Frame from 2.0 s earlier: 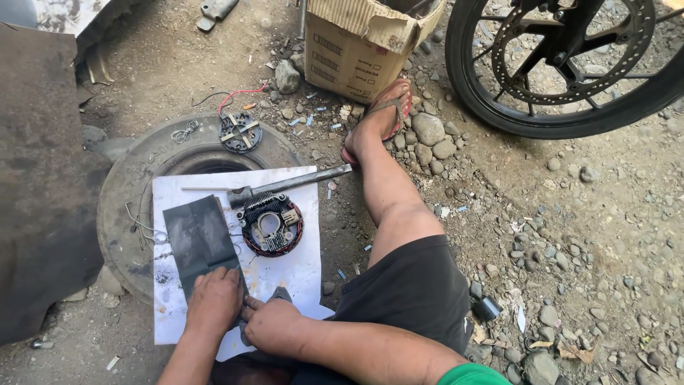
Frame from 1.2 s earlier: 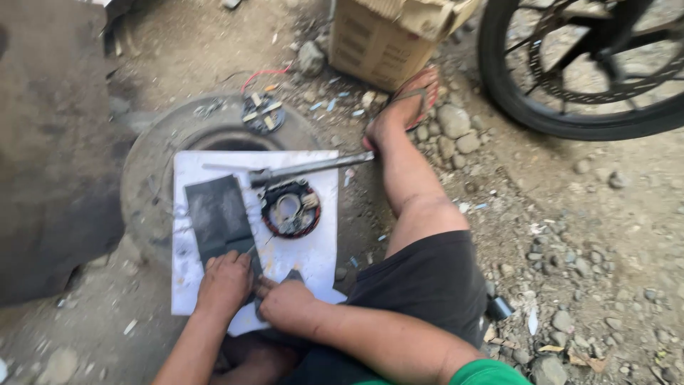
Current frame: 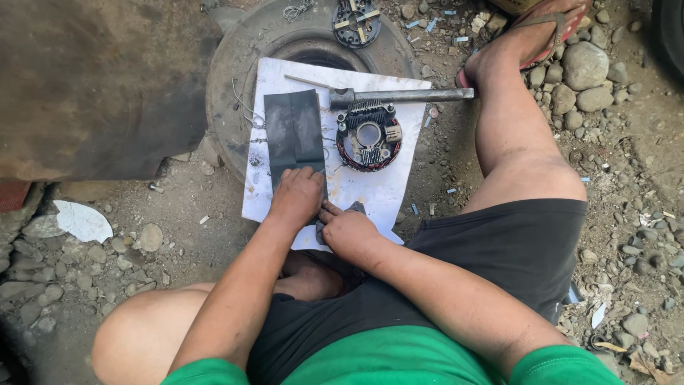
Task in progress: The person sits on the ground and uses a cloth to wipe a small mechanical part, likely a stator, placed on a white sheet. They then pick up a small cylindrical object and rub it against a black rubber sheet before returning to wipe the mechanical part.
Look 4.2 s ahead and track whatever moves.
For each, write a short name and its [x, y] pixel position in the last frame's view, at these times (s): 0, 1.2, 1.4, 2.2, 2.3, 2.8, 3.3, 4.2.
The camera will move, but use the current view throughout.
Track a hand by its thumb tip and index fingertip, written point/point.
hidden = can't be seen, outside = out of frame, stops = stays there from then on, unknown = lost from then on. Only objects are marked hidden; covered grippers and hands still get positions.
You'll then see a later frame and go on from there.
grey cloth rag: [341, 219] [341, 219] [341, 219] [341, 219] [341, 218] [341, 219] [341, 218] [392, 262]
small carbon brush with wire lead: [321, 173] [323, 176] [317, 176] [318, 174] [315, 177] [318, 174] [315, 176] [337, 214]
left hand: [319, 185]/[316, 186] [324, 189]/[320, 188] [317, 190]/[312, 189] [316, 189]/[313, 187] [312, 189]/[310, 187] [316, 188]/[314, 187] [311, 190]/[309, 183] [333, 209]/[338, 206]
right hand: [330, 237]/[331, 235] [325, 244]/[330, 233] [327, 241]/[330, 233] [328, 239]/[329, 233] [329, 236]/[329, 232] [331, 237]/[330, 234] [328, 236]/[328, 231] [381, 232]/[387, 243]

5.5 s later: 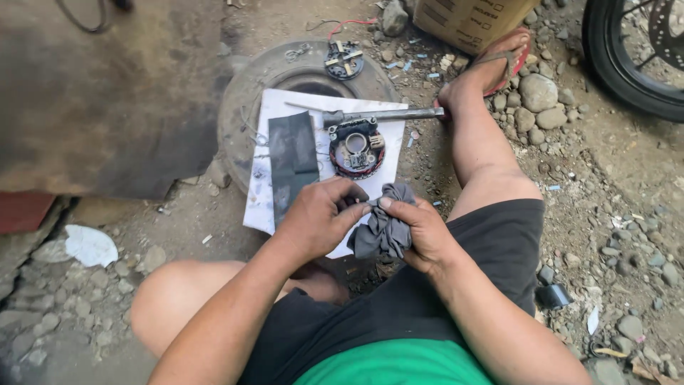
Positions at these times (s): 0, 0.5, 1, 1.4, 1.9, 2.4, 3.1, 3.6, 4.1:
grey cloth rag: [383, 227] [417, 132] [406, 161] [393, 167] [391, 167] [385, 169] [375, 185] [386, 173] [386, 173]
small carbon brush with wire lead: [364, 204] [334, 144] [341, 149] [339, 143] [314, 141] [321, 140] [343, 151] [347, 167] [350, 170]
round alternator housing with stator: [356, 148] [356, 148] [356, 148] [356, 148] [356, 148] [356, 147] [358, 154] [352, 161] [352, 162]
left hand: [363, 207]/[366, 199] [335, 149]/[334, 143] [342, 149]/[342, 147] [340, 147]/[340, 144] [317, 139]/[318, 143] [325, 139]/[325, 142] [340, 153]/[344, 146] [341, 173]/[346, 167] [344, 176]/[349, 169]
right hand: [380, 201]/[379, 202] [413, 108]/[420, 113] [396, 146]/[400, 146] [387, 149]/[389, 150] [379, 150]/[381, 153] [368, 159]/[373, 163] [373, 167]/[371, 171] [369, 179]/[372, 180] [373, 182]/[376, 184]

